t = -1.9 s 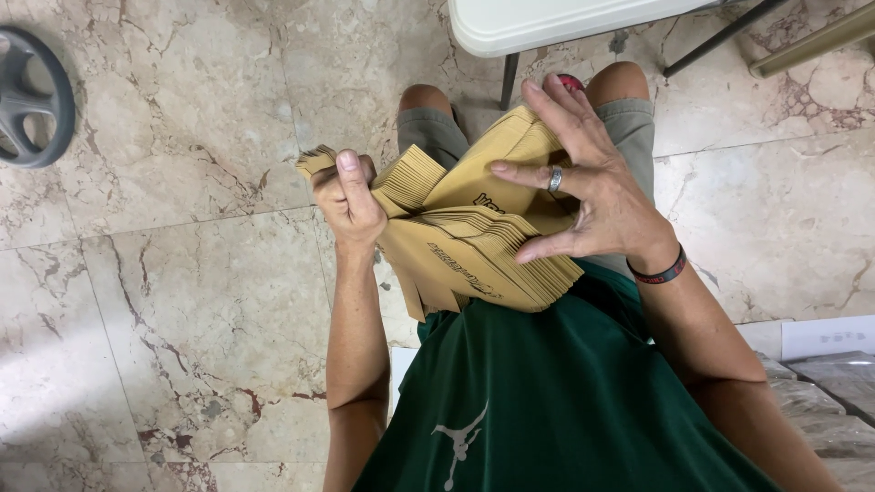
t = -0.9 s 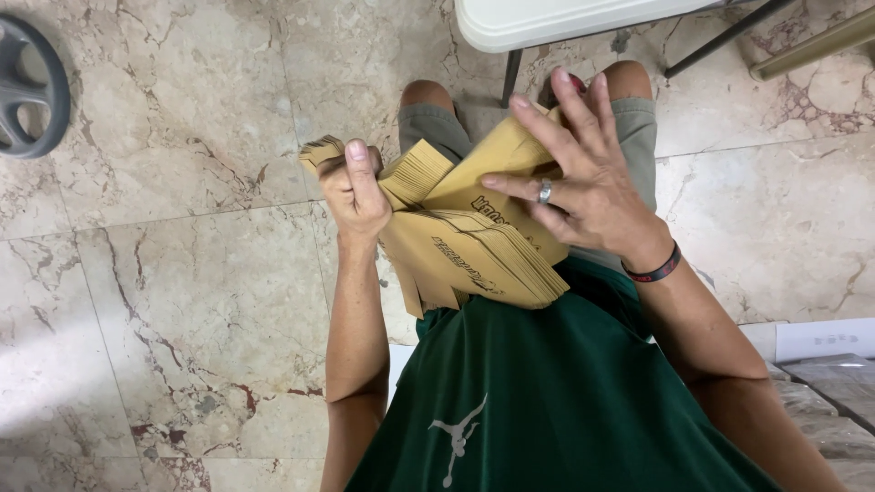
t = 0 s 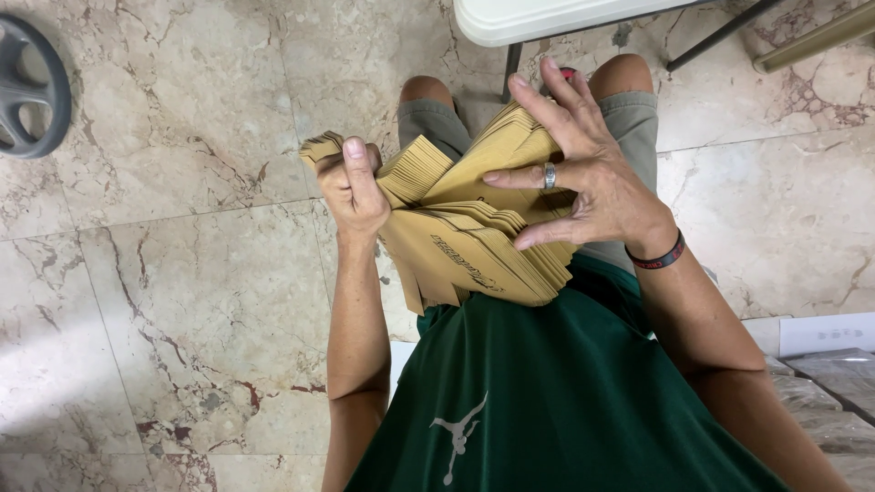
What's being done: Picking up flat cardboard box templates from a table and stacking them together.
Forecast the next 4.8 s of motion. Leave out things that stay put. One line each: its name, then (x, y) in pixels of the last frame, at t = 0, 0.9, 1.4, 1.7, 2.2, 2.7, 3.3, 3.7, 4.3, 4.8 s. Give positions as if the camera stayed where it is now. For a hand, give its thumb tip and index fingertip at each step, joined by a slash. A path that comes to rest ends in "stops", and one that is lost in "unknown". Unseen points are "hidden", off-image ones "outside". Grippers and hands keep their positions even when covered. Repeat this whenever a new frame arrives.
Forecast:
left hand: (355, 148)/(359, 198) (359, 144)/(360, 194) (358, 149)/(360, 199) (362, 146)/(363, 196) (360, 152)/(365, 203) (360, 156)/(359, 205) (362, 157)/(366, 206) (364, 162)/(368, 210) stops
right hand: (510, 247)/(488, 182) (499, 256)/(481, 183) (501, 244)/(484, 185) (505, 213)/(466, 187) (488, 265)/(470, 196) (497, 264)/(472, 200) (497, 225)/(460, 200) (490, 280)/(464, 202) (496, 279)/(468, 206) (494, 272)/(471, 207)

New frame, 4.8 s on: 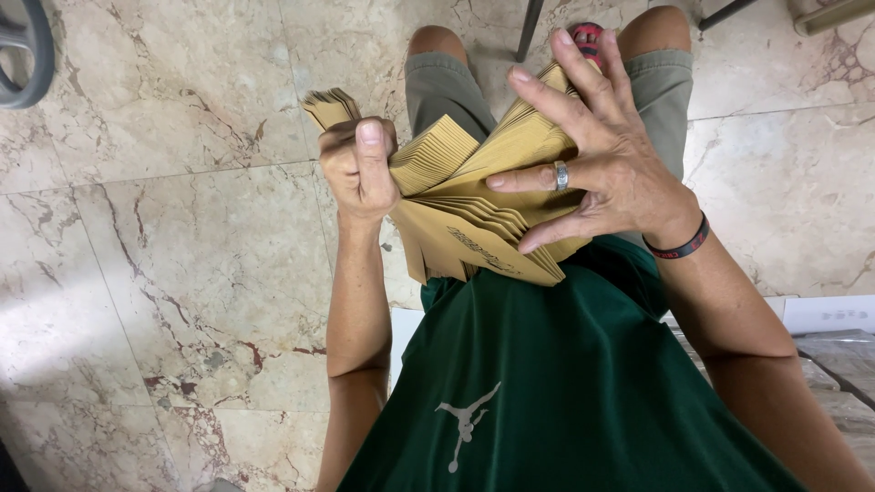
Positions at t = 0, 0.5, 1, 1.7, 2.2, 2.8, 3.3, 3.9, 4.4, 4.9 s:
thick stack of cardboard box templates: (462, 189) (464, 183) (477, 160) (521, 119) (507, 136) (517, 104) (510, 158) (503, 168) (499, 172) (496, 179)
single cardboard box template: hidden (470, 244) (527, 211) (611, 191) hidden hidden hidden hidden hidden hidden
left hand: (371, 126)/(369, 178) (373, 123)/(370, 177) (443, 62)/(416, 118) (452, 117)/(441, 79) (469, 108)/(454, 65) (490, 91)/(499, 63) (478, 139)/(497, 111) (476, 142)/(498, 114) (480, 150)/(495, 127) (483, 150)/(496, 131)
right hand: (509, 250)/(487, 178) (507, 200)/(492, 171) (528, 225)/(554, 203) (728, 184)/(715, 168) unknown

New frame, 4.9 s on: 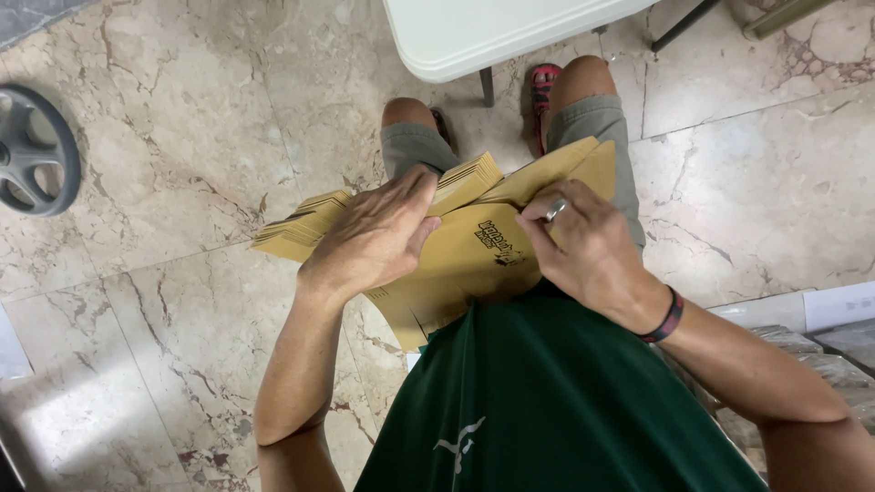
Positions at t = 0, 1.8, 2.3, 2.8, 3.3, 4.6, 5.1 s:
thick stack of cardboard box templates: (444, 246) (387, 222) outside outside outside outside outside
left hand: (428, 222)/(438, 204) (313, 251)/(297, 164) outside outside outside unknown
right hand: (523, 214)/(528, 216) (584, 202)/(499, 202) outside outside outside outside outside

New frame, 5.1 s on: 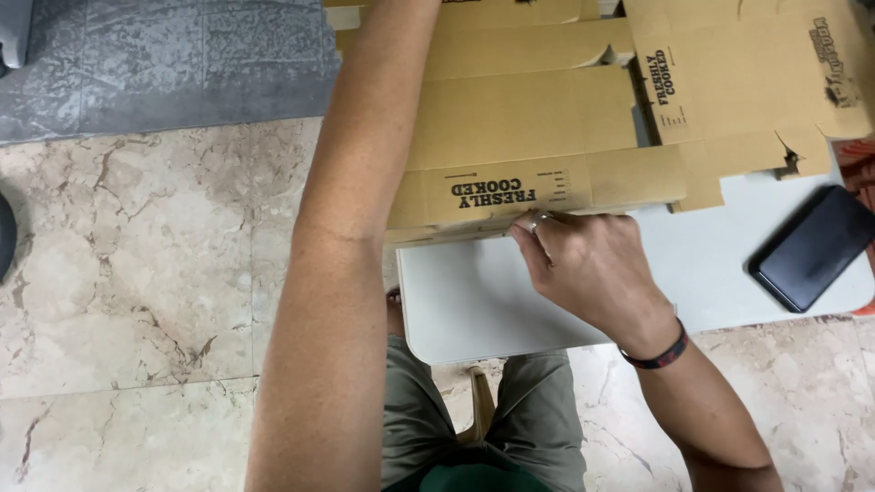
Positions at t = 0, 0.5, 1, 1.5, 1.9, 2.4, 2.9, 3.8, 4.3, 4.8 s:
thick stack of cardboard box templates: (506, 116) (482, 112) (453, 107) stops
single cardboard box template: (745, 75) (745, 75) (710, 80) hidden hidden hidden hidden hidden hidden hidden
stack of cardboard box templates: (745, 89) (745, 89) (761, 109) (755, 86) (740, 76) (777, 78) outside (752, 419) (555, 289) (505, 265)
right hand: (522, 226)/(548, 259) (655, 264)/(647, 274) (873, 71)/outside (833, 66)/(860, 80) (814, 62)/outside (874, 31)/outside outside outside (657, 336)/(676, 226) outside

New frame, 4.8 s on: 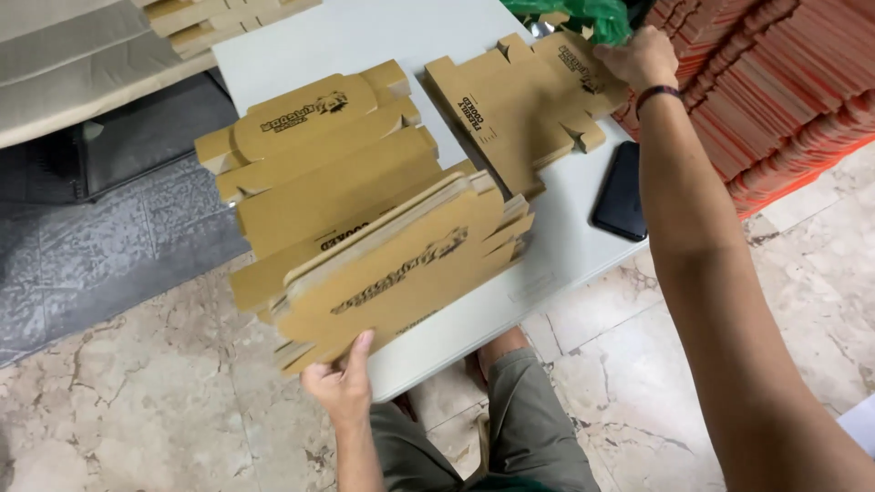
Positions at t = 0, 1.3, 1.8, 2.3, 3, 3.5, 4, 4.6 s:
stack of cardboard box templates: (396, 280) (399, 251) (374, 256) (362, 222) (422, 245) (422, 289) (451, 489) outside
thin bunch of cardboard box templates: (533, 102) hidden (583, 188) (438, 272) hidden hidden hidden hidden
left hand: (368, 334)/(359, 333) (374, 318)/(349, 313) (298, 332)/(338, 297) (368, 335)/(372, 321) (376, 332)/(372, 322) (377, 334)/(366, 330) outside/(307, 476) outside

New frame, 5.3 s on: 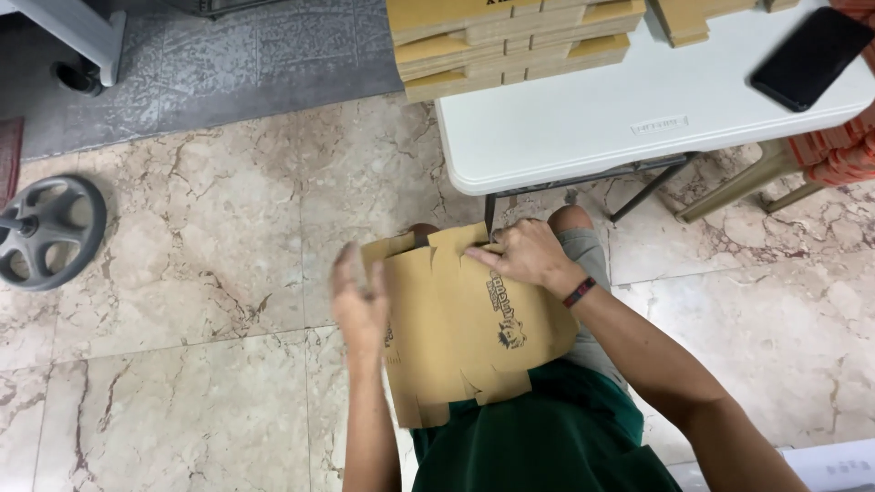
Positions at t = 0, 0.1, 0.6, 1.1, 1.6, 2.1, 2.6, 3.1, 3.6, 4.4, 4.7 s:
stack of cardboard box templates: (458, 325) (455, 320) (447, 329) (454, 338) (428, 340) (455, 326) (464, 345) (461, 353) (462, 355) (465, 340) (464, 339)
left hand: (371, 260)/(346, 241) (447, 238)/(425, 210) (437, 233)/(421, 275) (434, 235)/(431, 275) (405, 272)/(400, 292) (419, 242)/(414, 286) (382, 261)/(386, 305) (363, 283)/(377, 325) stops
right hand: (470, 253)/(513, 266) (464, 265)/(503, 271) (458, 289)/(504, 277) (457, 300)/(498, 295) (444, 297)/(492, 290) (450, 308)/(492, 293) (528, 299)/(509, 291) (544, 358)/(519, 344) (544, 363)/(520, 351) (535, 367)/(510, 326) (536, 357)/(510, 322)

